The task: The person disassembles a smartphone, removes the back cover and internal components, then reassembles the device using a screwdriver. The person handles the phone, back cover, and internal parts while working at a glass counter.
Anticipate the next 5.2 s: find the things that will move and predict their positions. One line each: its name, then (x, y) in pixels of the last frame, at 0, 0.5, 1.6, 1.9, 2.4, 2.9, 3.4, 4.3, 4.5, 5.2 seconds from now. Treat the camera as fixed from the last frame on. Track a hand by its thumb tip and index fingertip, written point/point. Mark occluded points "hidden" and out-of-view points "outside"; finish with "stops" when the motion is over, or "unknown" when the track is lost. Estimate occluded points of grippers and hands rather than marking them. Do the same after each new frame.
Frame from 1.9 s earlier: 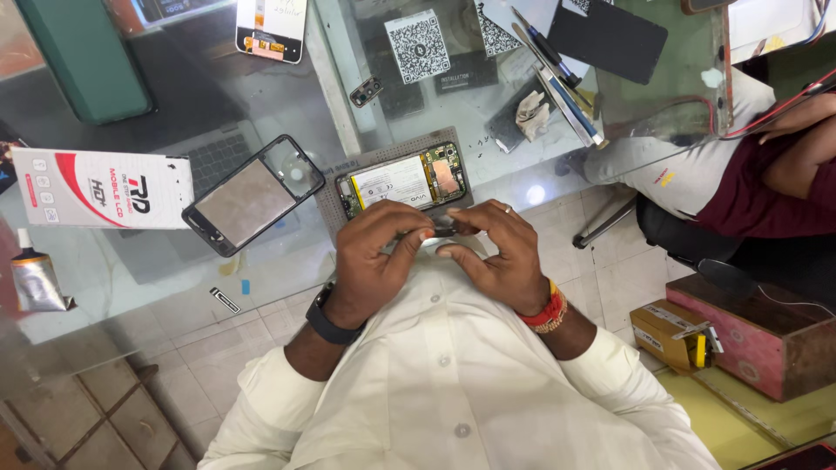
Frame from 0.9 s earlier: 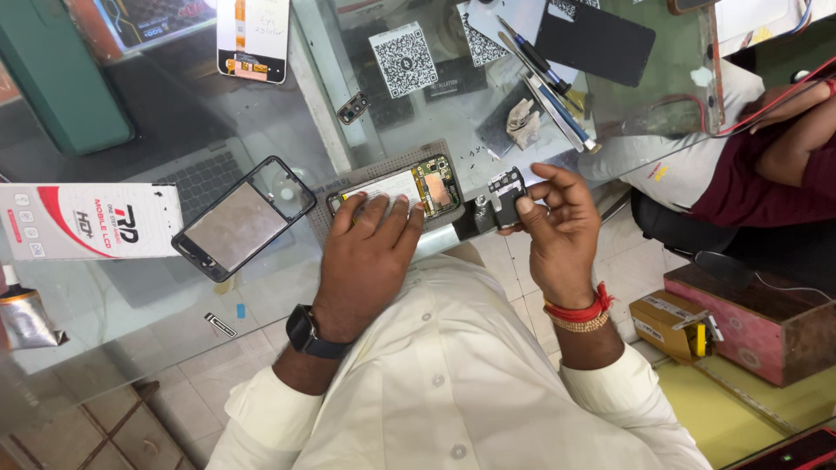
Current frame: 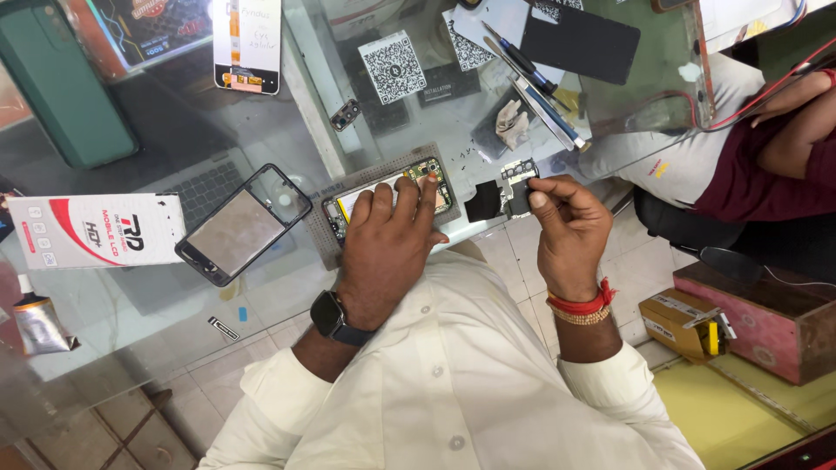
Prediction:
motherboard cover plate with black flap: (517, 189) (528, 191) (433, 189) (429, 189) (429, 188) (431, 183) (433, 177) (442, 193) (442, 190) (449, 188)
left hand: (446, 238)/(430, 175) (449, 231)/(437, 170) (398, 214)/(402, 190) (397, 215)/(399, 194) (397, 217)/(398, 197) (422, 218)/(426, 189) (440, 217)/(438, 175) (436, 217)/(440, 188) (438, 222)/(439, 190) (445, 203)/(449, 182)
right hand: (529, 196)/(534, 181) (530, 210)/(543, 185) (457, 206)/(441, 193) (459, 210)/(440, 194) (461, 208)/(443, 193) (449, 207)/(440, 190) (455, 208)/(440, 186) (481, 221)/(456, 201) (470, 217)/(448, 186) (478, 186)/(462, 169)

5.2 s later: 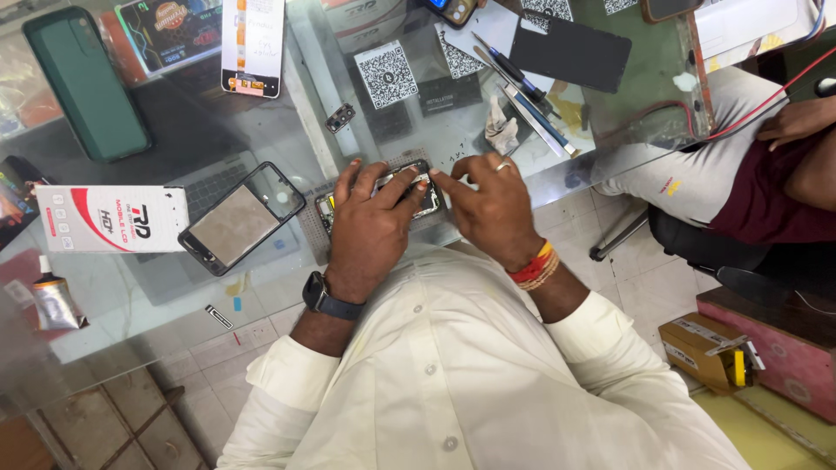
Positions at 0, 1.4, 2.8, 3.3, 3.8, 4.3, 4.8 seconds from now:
motherboard cover plate with black flap: (423, 191) (417, 189) (420, 176) (406, 173) (403, 183) (403, 182) (407, 176)
black phone rear frame with silver panel: (243, 218) (243, 218) (243, 218) (239, 196) (249, 202) (229, 191) (187, 200)
left hand: (419, 205)/(423, 185) (413, 204)/(420, 184) (424, 208)/(399, 146) (241, 239)/(205, 211) (245, 241)/(193, 183) (233, 230)/(177, 180) (154, 255)/(146, 181)
right hand: (453, 190)/(435, 172) (446, 185)/(433, 162) (428, 194)/(415, 166) (419, 182)/(404, 160) (416, 195)/(399, 171) (417, 194)/(401, 171) (419, 191)/(409, 167)

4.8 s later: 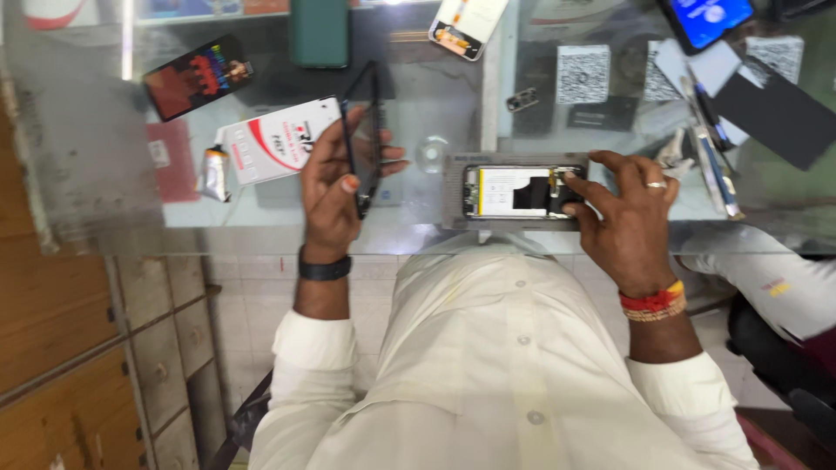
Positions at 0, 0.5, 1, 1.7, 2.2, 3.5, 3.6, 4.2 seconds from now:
black phone rear frame with silver panel: (363, 140) (403, 125) (447, 143) (532, 189) stops
left hand: (352, 178)/(356, 112) (367, 140)/(419, 113) (415, 158)/(445, 120) (520, 223)/(535, 169) stops
right hand: (568, 208)/(570, 183) (566, 206)/(568, 179) (564, 208)/(573, 177) (585, 220)/(590, 201) (568, 192)/(584, 167) (560, 191)/(576, 162) stops

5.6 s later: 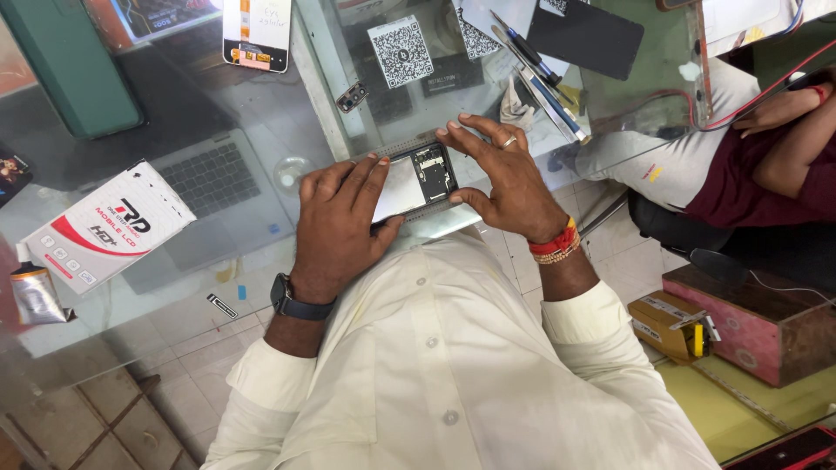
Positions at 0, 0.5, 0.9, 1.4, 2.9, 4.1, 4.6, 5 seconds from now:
black phone rear frame with silver panel: (396, 188) (395, 188) (394, 186) (392, 182) (403, 179) (352, 203) (389, 190) (393, 188)
left hand: (398, 221)/(383, 159) (400, 222)/(381, 158) (425, 217)/(410, 153) (428, 212)/(421, 145) (432, 201)/(420, 137) (358, 218)/(331, 170) (381, 231)/(352, 172) (384, 230)/(353, 168)
right hand: (446, 206)/(450, 127) (444, 203)/(445, 124) (443, 201)/(437, 134) (441, 199)/(437, 132) (456, 196)/(426, 140) (361, 226)/(331, 150) (430, 169)/(430, 86) (465, 155)/(463, 118)

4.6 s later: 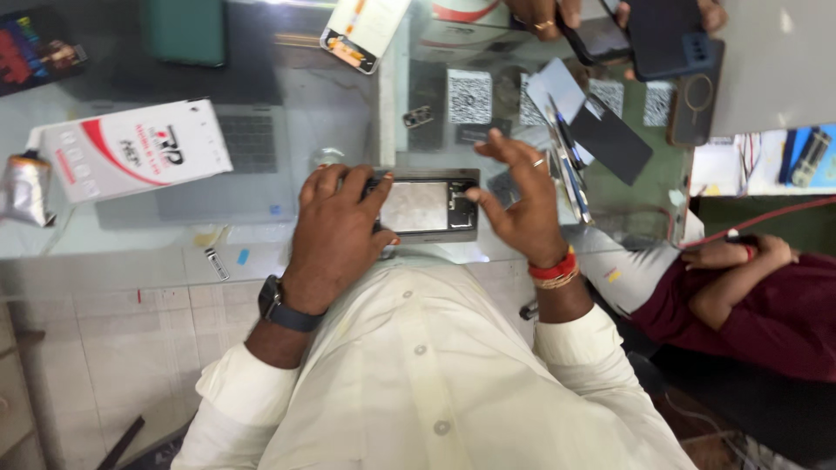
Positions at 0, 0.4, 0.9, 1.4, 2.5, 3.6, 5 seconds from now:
opened smartphone with exposed battery: (415, 206) (415, 206) (415, 206) (415, 206) (415, 206) (415, 206) (406, 240)
black phone rear frame with silver panel: (415, 206) (420, 206) (420, 207) (417, 210) (422, 211) (423, 209) (406, 245)
left hand: (394, 241)/(389, 179) (397, 241)/(392, 176) (415, 237)/(430, 172) (417, 237)/(426, 171) (458, 232)/(469, 170) (469, 238)/(473, 175) (388, 253)/(384, 236)
right hand: (460, 200)/(490, 131) (490, 200)/(502, 167) (433, 244)/(444, 166) (421, 240)/(443, 160) (447, 234)/(478, 152) (468, 236)/(487, 167) (427, 262)/(426, 238)

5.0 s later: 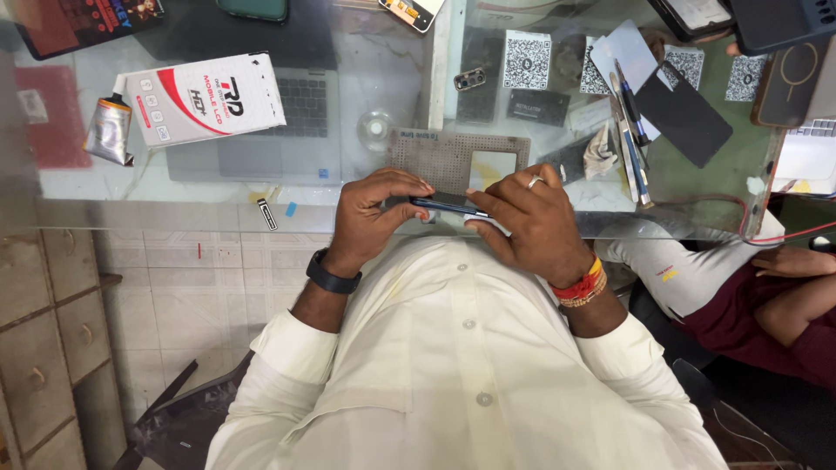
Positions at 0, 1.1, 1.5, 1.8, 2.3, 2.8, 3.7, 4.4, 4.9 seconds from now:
opened smartphone with exposed battery: (448, 206) (451, 208) (446, 216) (447, 209) (434, 188) (425, 194) (420, 187) (418, 195) (457, 185)
black phone rear frame with silver panel: (448, 205) (450, 206) (446, 213) (447, 206) (432, 188) (421, 195) (416, 188) (415, 196) (455, 185)
left hand: (429, 212)/(427, 195) (443, 222)/(441, 194) (455, 227)/(452, 212) (452, 223)/(452, 200) (415, 179)/(411, 168) (394, 201)/(400, 168) (414, 205)/(414, 173) (426, 206)/(412, 185) (442, 187)/(437, 169)
right hand: (468, 223)/(469, 198) (471, 225)/(467, 201) (466, 224)/(462, 198) (467, 220)/(466, 196) (452, 203)/(456, 174) (429, 205)/(436, 189) (419, 193)/(423, 174) (422, 206)/(421, 178) (475, 200)/(480, 175)

